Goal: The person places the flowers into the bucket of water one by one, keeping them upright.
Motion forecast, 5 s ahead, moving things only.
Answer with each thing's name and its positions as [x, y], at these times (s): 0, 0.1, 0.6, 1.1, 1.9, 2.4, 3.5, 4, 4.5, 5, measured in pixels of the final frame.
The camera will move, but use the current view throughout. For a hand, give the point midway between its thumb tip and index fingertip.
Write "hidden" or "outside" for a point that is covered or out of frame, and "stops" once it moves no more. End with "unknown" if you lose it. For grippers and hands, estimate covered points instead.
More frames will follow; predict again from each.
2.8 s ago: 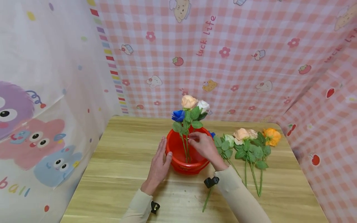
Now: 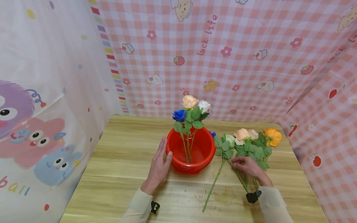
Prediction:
large blue rose: [223, 147] [223, 147] [223, 148] [225, 145] [229, 136] [231, 126] [228, 109] [220, 104] [213, 103] [206, 112]
right hand: [229, 161] [229, 161] [230, 162] [232, 160] [236, 151] [235, 145] [223, 132] [216, 126] [208, 125] [203, 131]

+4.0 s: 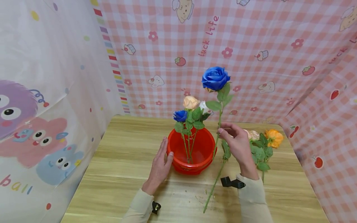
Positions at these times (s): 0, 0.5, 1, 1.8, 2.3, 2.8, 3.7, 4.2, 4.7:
large blue rose: [221, 104] [214, 104] [207, 113] [197, 120] [194, 121] [191, 121] [188, 124] stops
right hand: [217, 127] [209, 125] [203, 131] [198, 137] [195, 139] [194, 139] [192, 137] [205, 135] [219, 140]

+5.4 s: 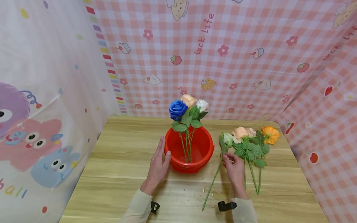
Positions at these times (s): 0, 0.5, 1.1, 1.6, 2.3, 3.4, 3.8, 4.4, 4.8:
pale green rose: [223, 156] [223, 156] [222, 156] [222, 155] [222, 152] [225, 145] [231, 132] [238, 109] [238, 102]
right hand: [222, 152] [220, 158] [218, 160] [219, 159] [220, 154] [221, 149] [225, 140] [230, 123] [229, 117]

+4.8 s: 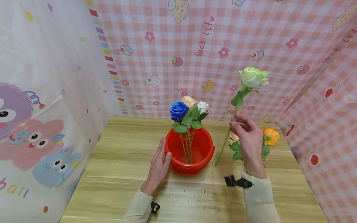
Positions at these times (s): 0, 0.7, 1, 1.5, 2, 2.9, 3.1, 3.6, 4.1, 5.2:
pale green rose: [238, 103] [227, 93] [219, 93] [205, 109] [198, 115] [195, 116] stops
right hand: [229, 118] [218, 110] [211, 112] [202, 123] [197, 129] [195, 129] [196, 130] [210, 132] [225, 137] [251, 151]

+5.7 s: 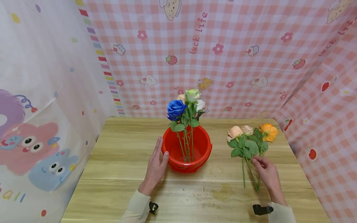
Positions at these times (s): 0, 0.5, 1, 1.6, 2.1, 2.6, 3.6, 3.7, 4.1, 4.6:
peach rose with drooping petal: [241, 147] [241, 147] [241, 146] [239, 146] [238, 142] [239, 132] [231, 117] [230, 116] [225, 110] [216, 105]
right hand: [249, 156] [248, 161] [245, 161] [242, 161] [241, 158] [240, 151] [229, 139] [227, 138] [221, 134] [212, 131]

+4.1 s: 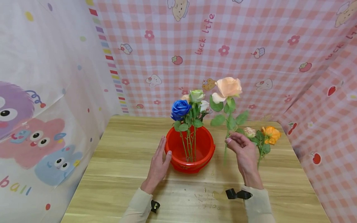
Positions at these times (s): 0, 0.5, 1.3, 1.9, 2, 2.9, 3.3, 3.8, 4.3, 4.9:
peach rose with drooping petal: [229, 111] [220, 106] [204, 105] [182, 114] [179, 116] [174, 126] stops
right hand: [224, 135] [216, 132] [203, 129] [189, 136] [188, 137] [184, 141] [184, 144] [188, 138] [198, 135] [218, 136]

